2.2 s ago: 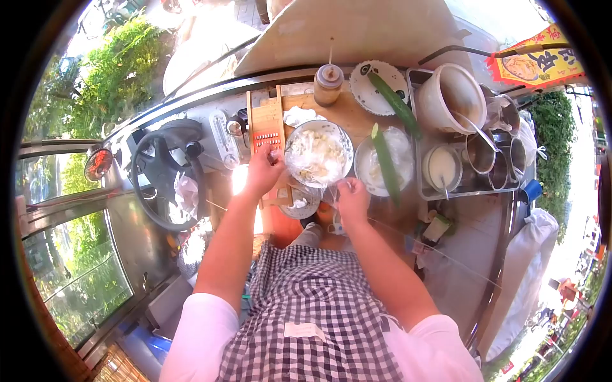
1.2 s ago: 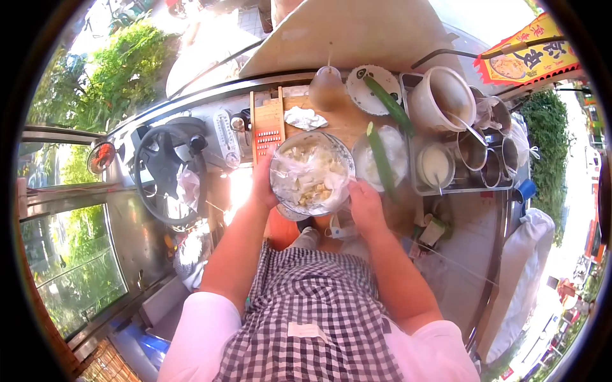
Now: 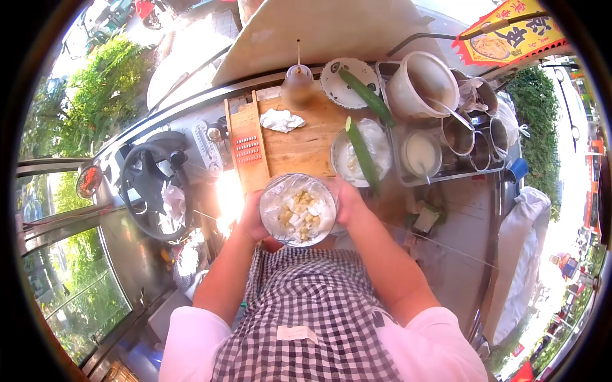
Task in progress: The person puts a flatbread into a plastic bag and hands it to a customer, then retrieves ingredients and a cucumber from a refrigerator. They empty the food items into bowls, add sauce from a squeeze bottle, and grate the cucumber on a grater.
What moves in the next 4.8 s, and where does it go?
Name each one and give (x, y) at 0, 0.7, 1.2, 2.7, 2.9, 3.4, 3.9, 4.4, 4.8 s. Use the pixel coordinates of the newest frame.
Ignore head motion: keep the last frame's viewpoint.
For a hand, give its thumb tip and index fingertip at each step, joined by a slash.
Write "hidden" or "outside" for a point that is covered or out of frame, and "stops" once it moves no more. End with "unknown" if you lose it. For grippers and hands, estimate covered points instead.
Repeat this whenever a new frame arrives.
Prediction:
white patterned bowl: (297, 209) (297, 162) (304, 151) stops
clear plastic bag of noodles: (297, 209) (299, 161) (312, 150) stops
long green cucumber: (362, 153) (362, 153) (364, 156) (296, 141) stops
left hand: (271, 185)/(291, 184) (270, 143)/(281, 149) (269, 138)/(263, 133) (364, 157)/(359, 144) (373, 149)/(365, 140) (392, 148)/(389, 135) (367, 111)/(370, 119) (347, 156)/(335, 148) (349, 153)/(347, 159)
right hand: (335, 171)/(300, 181) (348, 196)/(347, 192) (372, 187)/(382, 179) (384, 179)/(395, 162) (382, 176)/(392, 159) (393, 159)/(389, 156) (420, 174)/(413, 169) (394, 190)/(404, 178) (387, 186)/(384, 189)

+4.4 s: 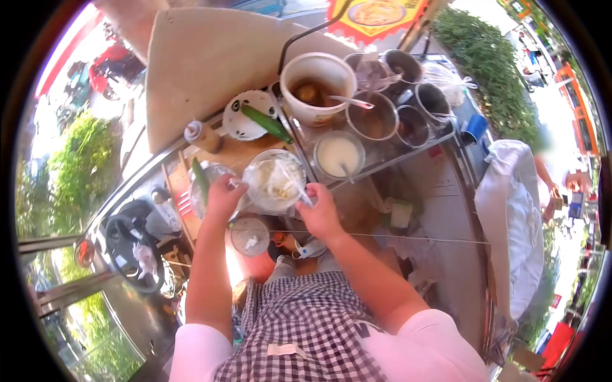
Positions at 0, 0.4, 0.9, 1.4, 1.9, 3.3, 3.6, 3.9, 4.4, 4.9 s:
white patterned bowl: (275, 180) (275, 180) (275, 180) (269, 190) (265, 205) (281, 238) (277, 225) (271, 197) (268, 169) (268, 169)
clear plastic bag of noodles: (274, 180) (276, 180) (274, 180) (266, 190) (264, 206) (281, 237) (277, 224) (271, 196) (269, 170) (270, 168)
left hand: (244, 187)/(236, 183) (250, 183)/(253, 189) (242, 173)/(248, 171) (221, 187)/(230, 191) (232, 197)/(250, 189) (250, 218)/(269, 213) (250, 214)/(265, 206) (259, 215)/(274, 214) (253, 237)/(261, 241) (231, 246)/(237, 248)
right hand: (300, 204)/(309, 188) (299, 202)/(301, 204) (299, 195)/(301, 199) (293, 206)/(293, 206) (297, 214)/(293, 216) (299, 206)/(280, 209) (304, 194)/(285, 202) (303, 175)/(286, 182) (298, 168)/(291, 171) (297, 199)/(298, 197)

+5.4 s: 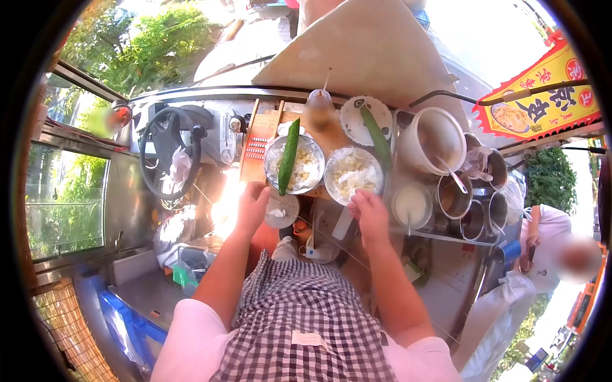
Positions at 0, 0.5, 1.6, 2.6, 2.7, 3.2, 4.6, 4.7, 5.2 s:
long green cucumber: (289, 157) (285, 152) (221, 170) (228, 180) (230, 180) (227, 178) (249, 180) (249, 180) (238, 180)
squeeze bottle of brown sauce: (319, 109) (317, 110) (290, 189) (298, 182) (290, 187) (293, 194) (358, 203) (358, 202) (304, 192)
left hand: (268, 189)/(266, 187) (278, 169)/(266, 162) (213, 190)/(221, 183) (218, 201)/(222, 191) (218, 203)/(222, 192) (216, 199)/(222, 188) (236, 203)/(242, 193) (236, 202)/(241, 193) (225, 201)/(231, 191)
right hand: (359, 195)/(355, 192) (307, 120)/(332, 103) (301, 170)/(266, 182) (302, 170)/(280, 176) (296, 171)/(274, 180) (309, 174)/(283, 182) (369, 190)/(347, 191) (370, 186)/(346, 188) (311, 173)/(297, 178)

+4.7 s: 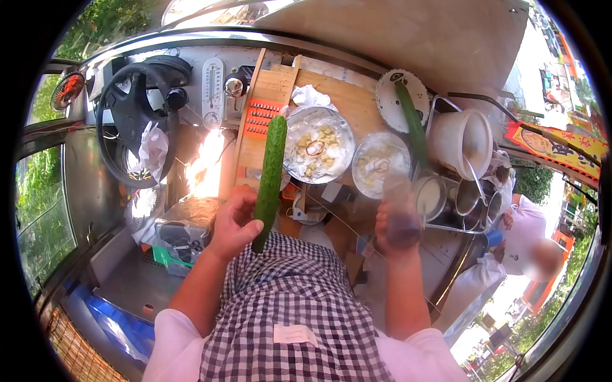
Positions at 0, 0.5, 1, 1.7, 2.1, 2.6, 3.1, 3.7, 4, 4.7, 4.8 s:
long green cucumber: (271, 183) (253, 183) (233, 182) (225, 173) (222, 176) (248, 183) (275, 194) (306, 181) (347, 188) (428, 249) (426, 252)
squeeze bottle of brown sauce: (401, 212) (346, 200) (333, 192) (325, 197) (360, 65) (357, 63) (363, 65) stops
left hand: (261, 223)/(262, 203) (244, 223)/(247, 201) (227, 221)/(229, 201) (217, 213)/(221, 194) (217, 217)/(219, 195) (240, 226)/(242, 202) (267, 235)/(265, 215) (301, 219)/(299, 199) (341, 225)/(336, 208) (371, 226)/(365, 220) (335, 217)/(327, 213)
right hand: (415, 195)/(390, 195) (358, 180)/(335, 179) (338, 172)/(320, 174) (327, 190)/(329, 170) (349, 74)/(374, 54) (346, 69)/(375, 59) (353, 70)/(381, 63) (366, 140)/(371, 130) (350, 212)/(342, 201) (430, 265)/(421, 262) (427, 267)/(419, 264)

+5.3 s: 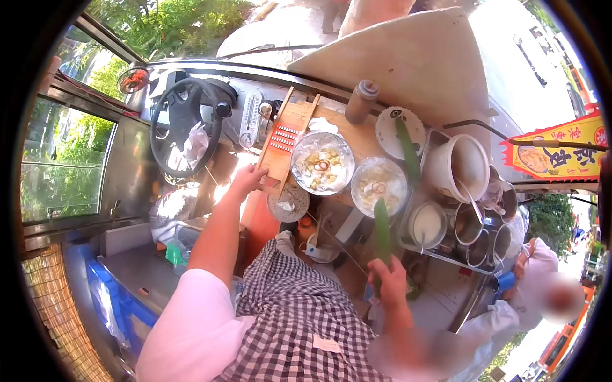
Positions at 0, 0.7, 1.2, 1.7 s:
long green cucumber: (382, 241) (337, 213) (320, 205) (310, 190)
wooden grater with orange blade plate: (285, 139) (291, 135) (317, 157) (320, 155)
left hand: (267, 170)/(262, 173) (269, 175)/(272, 171) (301, 197)/(302, 191) (303, 195)/(303, 190)
right hand: (376, 260)/(375, 262) (328, 229)/(330, 229) (322, 232)/(332, 205) (315, 213)/(321, 190)

